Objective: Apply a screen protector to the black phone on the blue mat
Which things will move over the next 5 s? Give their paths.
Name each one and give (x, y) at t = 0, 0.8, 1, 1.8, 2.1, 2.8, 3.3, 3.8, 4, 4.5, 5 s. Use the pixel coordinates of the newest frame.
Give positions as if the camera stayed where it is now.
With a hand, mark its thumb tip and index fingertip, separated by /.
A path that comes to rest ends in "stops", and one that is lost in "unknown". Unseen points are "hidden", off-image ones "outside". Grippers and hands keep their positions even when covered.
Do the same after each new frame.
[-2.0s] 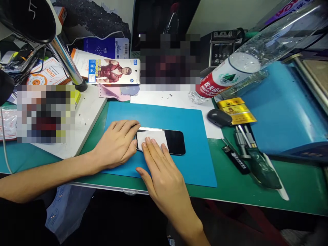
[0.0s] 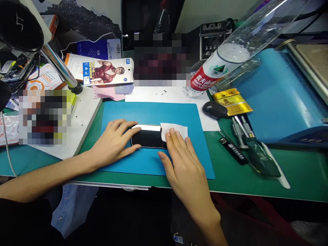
white cleaning wipe: (174, 131) (202, 129) (209, 134) (209, 134) (209, 134) (209, 134) (209, 134) (209, 134) (209, 134) (215, 128) (211, 134)
left hand: (139, 146)/(141, 129) (137, 144)/(141, 136) (136, 143)/(140, 134) (135, 146)/(141, 137) (134, 146)/(141, 138) (132, 146)/(142, 139) (133, 146)/(142, 139) (131, 146)/(145, 139) (131, 146)/(144, 139) (136, 148)/(141, 139) (139, 149)/(137, 138)
right hand: (158, 155)/(166, 132) (201, 135)/(198, 124) (181, 139)/(178, 126) (168, 141)/(170, 123) (168, 142)/(170, 124) (169, 142)/(169, 123) (169, 142)/(169, 123) (169, 142)/(169, 124) (168, 142)/(169, 124) (197, 136)/(205, 119) (213, 140)/(208, 126)

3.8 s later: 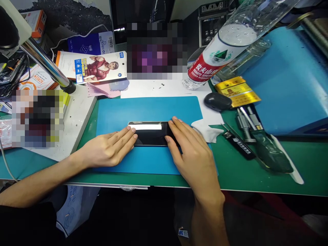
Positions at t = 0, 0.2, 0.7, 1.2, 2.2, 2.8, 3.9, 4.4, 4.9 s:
smartphone with black screen and pale back: (152, 133) (152, 133) (154, 134) (154, 134) (148, 137) (146, 137) (150, 135) (148, 128) (147, 134)
white cleaning wipe: (207, 131) (207, 131) (214, 123) (210, 129) (171, 135) (167, 133) (179, 126) (181, 137) (178, 136)
left hand: (127, 145)/(140, 138) (127, 145)/(139, 137) (132, 147)/(137, 137) (136, 148)/(133, 137) (138, 153)/(138, 136) (134, 143)/(135, 133) (128, 133)/(133, 127) (136, 146)/(138, 113) (134, 151)/(138, 133)
right hand: (167, 139)/(166, 120) (166, 139)/(166, 120) (196, 132)/(205, 113) (214, 135)/(208, 120) (162, 159)/(159, 143) (153, 154)/(150, 133) (173, 149)/(181, 130) (170, 149)/(176, 127) (168, 153)/(179, 134)

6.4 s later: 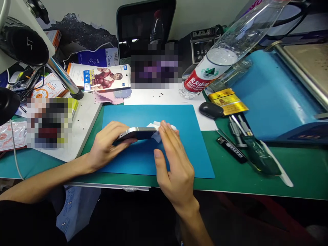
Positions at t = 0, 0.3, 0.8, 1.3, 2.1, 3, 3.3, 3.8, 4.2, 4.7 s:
smartphone with black screen and pale back: (137, 134) (128, 141) (120, 139) (118, 139) (127, 133) (148, 143) (153, 137) (155, 136) (149, 133) (145, 140)
white cleaning wipe: (159, 129) (136, 129) (131, 125) (124, 130) (149, 145) (170, 133) (186, 139) (188, 138) (166, 149) (206, 137)
left hand: (135, 140)/(134, 136) (133, 146)/(133, 141) (126, 145)/(126, 139) (127, 147)/(127, 143) (121, 126)/(117, 124) (136, 145)/(138, 146) (137, 141)/(138, 141) (138, 140)/(134, 142) (138, 138)/(137, 130) (139, 139)/(142, 128)
right hand: (156, 151)/(160, 128) (143, 162)/(149, 133) (139, 157)/(130, 132) (132, 159)/(122, 134) (139, 145)/(137, 131) (168, 162)/(175, 147) (175, 164)/(187, 151) (174, 158)/(185, 147) (182, 143)/(181, 131) (206, 137)/(207, 133)

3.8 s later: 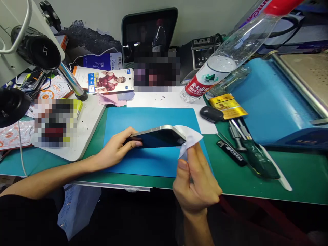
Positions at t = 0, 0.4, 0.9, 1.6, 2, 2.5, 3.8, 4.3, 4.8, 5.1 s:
smartphone with black screen and pale back: (157, 137) (151, 134) (147, 141) (150, 145) stops
white cleaning wipe: (189, 139) (168, 150) (207, 140) (211, 141) stops
left hand: (140, 141)/(137, 143) (141, 139)/(140, 131) (141, 140)/(144, 130) (141, 158)/(147, 137) (129, 147)/(140, 135) (128, 149)/(137, 138) (122, 148)/(132, 140) (122, 148)/(133, 143) stops
right hand: (175, 159)/(187, 147) (183, 145)/(183, 132) (207, 139)/(208, 135) (153, 156)/(158, 131) (154, 154)/(159, 130) stops

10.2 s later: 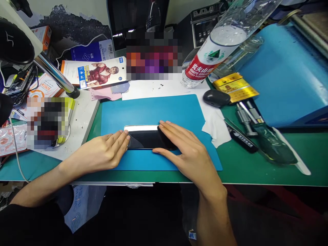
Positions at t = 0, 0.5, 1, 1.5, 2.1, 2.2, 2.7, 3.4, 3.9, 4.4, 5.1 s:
clear glass screen protector: (150, 137) (150, 137) (149, 137) (149, 137) (149, 136) (149, 136) (150, 135) (151, 133) (148, 119) (148, 114) (146, 113)
left hand: (120, 145)/(129, 139) (120, 145)/(129, 139) (119, 144)/(129, 138) (120, 144)/(130, 138) (121, 145)/(130, 138) (121, 144)/(130, 138) (123, 146)/(130, 138) (125, 145)/(131, 134) (122, 130)/(131, 109) (134, 139)/(125, 121) (139, 153)/(134, 131)
right hand: (155, 148)/(157, 124) (154, 148)/(157, 124) (155, 148)/(157, 125) (154, 148)/(157, 125) (155, 148)/(157, 125) (155, 148)/(157, 124) (155, 148)/(157, 123) (160, 143)/(158, 123) (157, 114)/(154, 111) (168, 101)/(169, 88) (174, 121)/(175, 102)

